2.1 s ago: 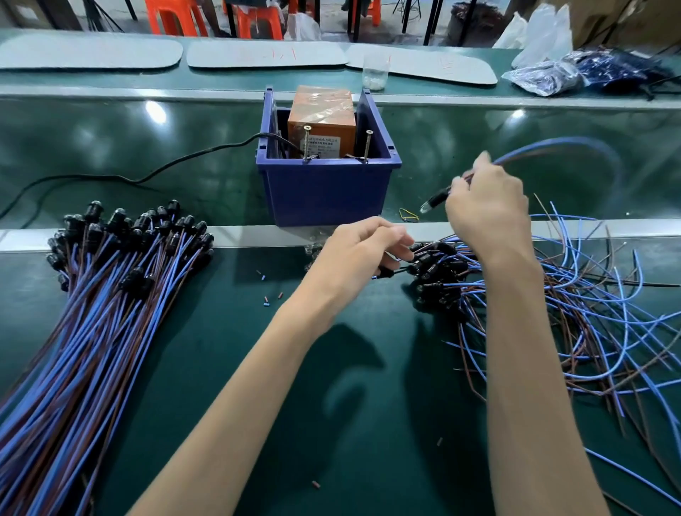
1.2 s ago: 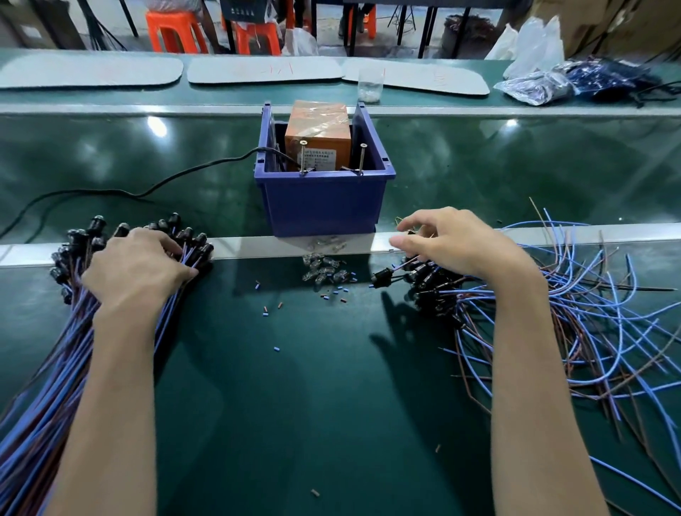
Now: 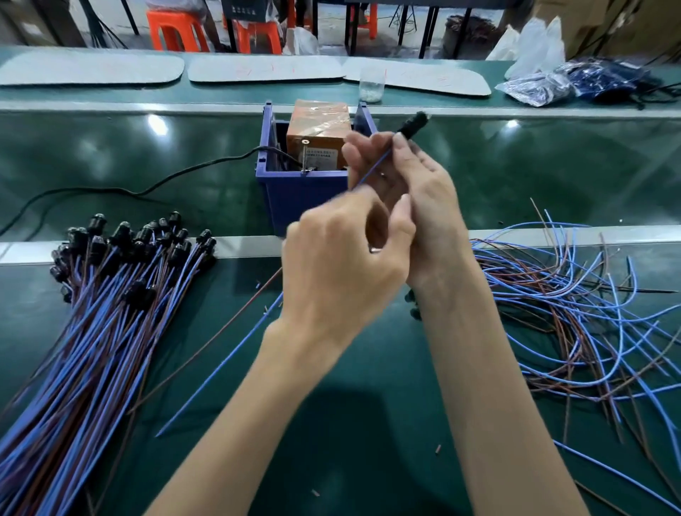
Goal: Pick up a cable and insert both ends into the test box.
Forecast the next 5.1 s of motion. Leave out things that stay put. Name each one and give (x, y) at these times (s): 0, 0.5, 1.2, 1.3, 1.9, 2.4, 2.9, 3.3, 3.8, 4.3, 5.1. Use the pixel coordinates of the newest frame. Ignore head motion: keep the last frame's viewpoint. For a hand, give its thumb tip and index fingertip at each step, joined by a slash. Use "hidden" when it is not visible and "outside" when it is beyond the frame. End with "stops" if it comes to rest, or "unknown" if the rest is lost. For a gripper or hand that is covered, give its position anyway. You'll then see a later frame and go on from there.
blue and brown cable with black bulb socket: (279, 298) (369, 224) (396, 321) (389, 321) (376, 307) (376, 305) (369, 304) (361, 303) (359, 312) (364, 303) (351, 314)
left hand: (415, 195)/(385, 234) (243, 186)/(265, 188) (401, 225)/(390, 269) (397, 231)/(382, 273) (358, 190)/(360, 220) (365, 193)/(373, 224) (357, 198)/(355, 227) (354, 209)/(351, 235) (330, 190)/(332, 219) (356, 206)/(355, 254) (349, 211)/(347, 235)
right hand: (384, 140)/(372, 142) (487, 130)/(500, 165) (415, 147)/(395, 153) (400, 162)/(392, 161) (388, 181)/(400, 178) (384, 181)/(389, 191) (377, 187)/(385, 201) (367, 196)/(384, 225) (356, 203)/(361, 219) (371, 170)/(366, 167) (357, 198)/(367, 207)

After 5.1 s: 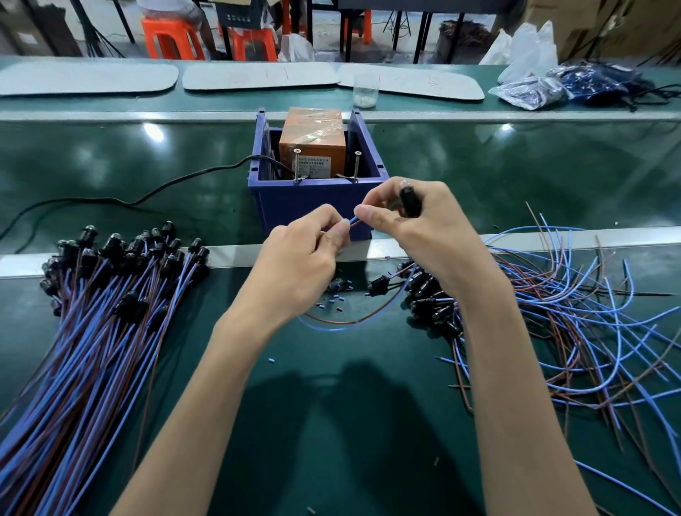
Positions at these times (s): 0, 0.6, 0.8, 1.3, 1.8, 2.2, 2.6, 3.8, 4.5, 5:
blue and brown cable with black bulb socket: (346, 325) (342, 322) (339, 321) (330, 311) (333, 309) (334, 303) (336, 315) (337, 306) (343, 348) (363, 354)
left hand: (342, 220)/(340, 244) (339, 228)/(338, 252) (336, 228)/(338, 250) (334, 220)/(336, 250) (342, 223)/(343, 253) (331, 212)/(338, 246) (336, 214)/(340, 250) (319, 217)/(335, 247) (343, 208)/(344, 240) (349, 199)/(354, 234)
right hand: (350, 208)/(359, 216) (352, 212)/(360, 227) (353, 213)/(361, 231) (370, 210)/(373, 205) (358, 214)/(364, 222) (365, 200)/(366, 210) (383, 176)/(379, 185) (370, 193)/(374, 207) (350, 209)/(362, 244) (371, 184)/(376, 209)

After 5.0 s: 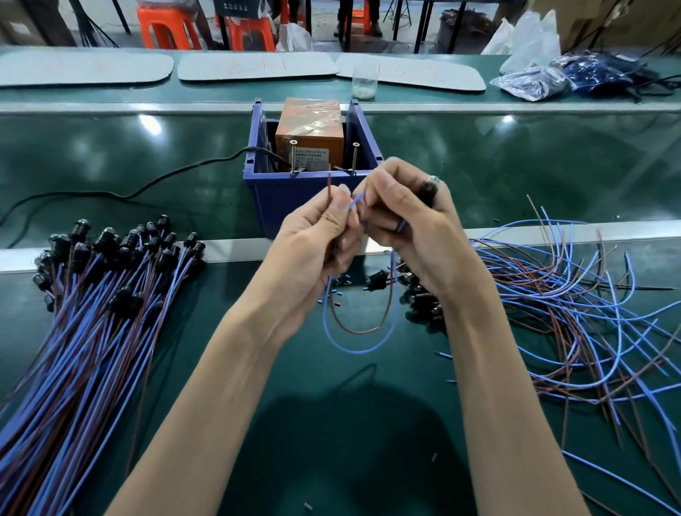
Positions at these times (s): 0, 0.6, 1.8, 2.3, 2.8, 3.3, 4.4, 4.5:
blue and brown cable with black bulb socket: (360, 349) (339, 334) (332, 340) (322, 332) (331, 340) (318, 312) (347, 324) (345, 324)
left hand: (345, 190)/(351, 227) (352, 198)/(355, 239) (319, 171)/(315, 211) (339, 195)/(326, 237) (305, 169)/(297, 204) (292, 171)/(311, 178) (328, 195)/(352, 206) (327, 196)/(351, 210)
right hand: (368, 175)/(372, 201) (351, 204)/(375, 236) (356, 174)/(354, 212) (337, 201)/(358, 231) (345, 195)/(337, 219) (346, 173)/(323, 197) (332, 192)/(322, 186) (332, 193)/(322, 184)

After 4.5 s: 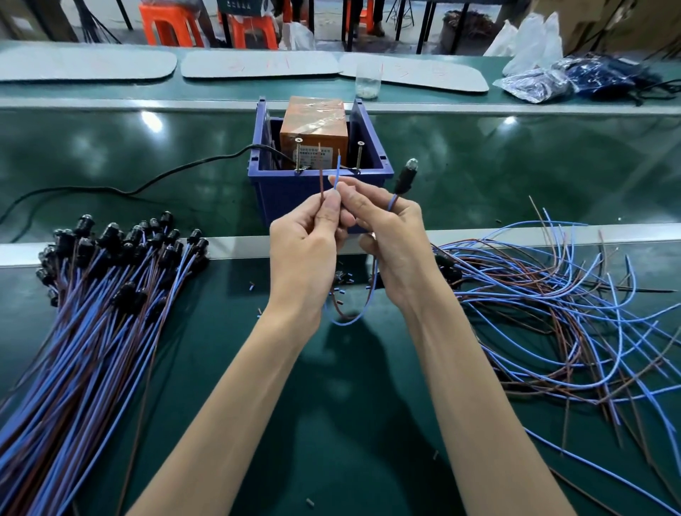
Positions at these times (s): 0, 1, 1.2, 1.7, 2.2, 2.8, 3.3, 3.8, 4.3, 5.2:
blue and brown cable with black bulb socket: (349, 322) (350, 311) (357, 296) (353, 273) (356, 257) stops
left hand: (333, 194)/(356, 209) (309, 177)/(308, 202) (288, 182)/(284, 198) (269, 188)/(279, 193) (278, 178)/(288, 183) (273, 179)/(283, 183) (275, 180)/(283, 185) (279, 179)/(288, 185) (280, 181)/(288, 185) (287, 180)/(295, 186)
right hand: (337, 191)/(328, 182) (367, 174)/(367, 182) (397, 163)/(403, 175) (397, 190)/(390, 182) (394, 184)/(378, 178) (393, 183)/(380, 179) (386, 184)/(372, 179) (393, 183)/(378, 178) (390, 186)/(374, 180) (385, 184)/(369, 179)

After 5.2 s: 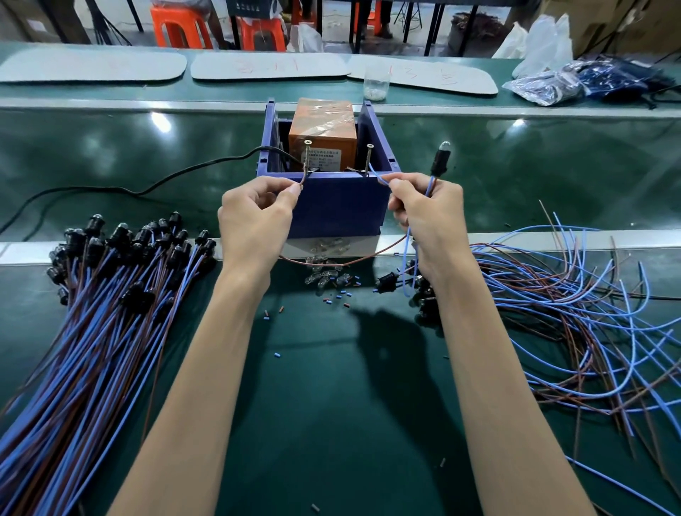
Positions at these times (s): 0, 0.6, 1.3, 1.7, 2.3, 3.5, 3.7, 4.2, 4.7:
blue and brown cable with black bulb socket: (360, 260) (363, 264) (364, 263) (409, 283) (566, 244) hidden hidden hidden hidden
blue and brown cable with black bulb socket: hidden hidden hidden hidden hidden (166, 313) (156, 308) (175, 410) (307, 188)
left hand: (296, 182)/(304, 188) (306, 186)/(314, 192) (307, 185)/(315, 193) (356, 199)/(364, 205) (513, 297)/(494, 277) (215, 262)/(200, 256) (197, 230)/(184, 242) (334, 206)/(317, 191) (327, 142)/(371, 169)
right hand: (395, 187)/(379, 182) (392, 189)/(377, 185) (391, 188)/(375, 183) (392, 191)/(377, 199) (583, 104)/(563, 66) (419, 242)/(417, 221) (390, 236)/(383, 223) (316, 173)/(313, 219) (449, 139)/(438, 171)

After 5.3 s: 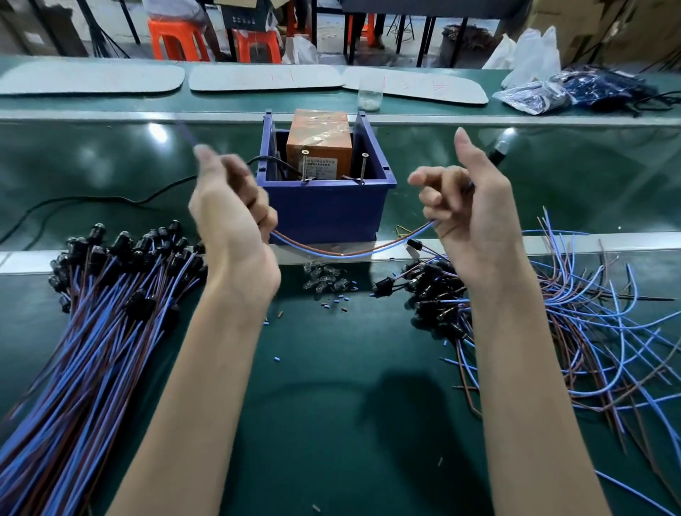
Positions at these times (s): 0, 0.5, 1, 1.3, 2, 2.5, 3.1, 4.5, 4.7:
blue and brown cable with black bulb socket: (346, 255) (355, 293) (353, 284) (349, 286) (344, 293) (346, 296) (344, 302) (341, 312) (353, 296)
left hand: (205, 146)/(246, 174) (352, 210)/(349, 247) (336, 196)/(338, 220) (336, 199)/(336, 225) (334, 237)/(323, 257) (341, 206)/(340, 212) (336, 196)/(333, 223) (340, 188)/(361, 216) (329, 182)/(366, 199)
right hand: (452, 137)/(459, 201) (383, 180)/(388, 182) (376, 196)/(380, 194) (374, 190)/(376, 201) (341, 196)/(343, 198) (363, 181)/(365, 200) (361, 186)/(365, 209) (358, 237)/(355, 238) (405, 164)/(373, 178)

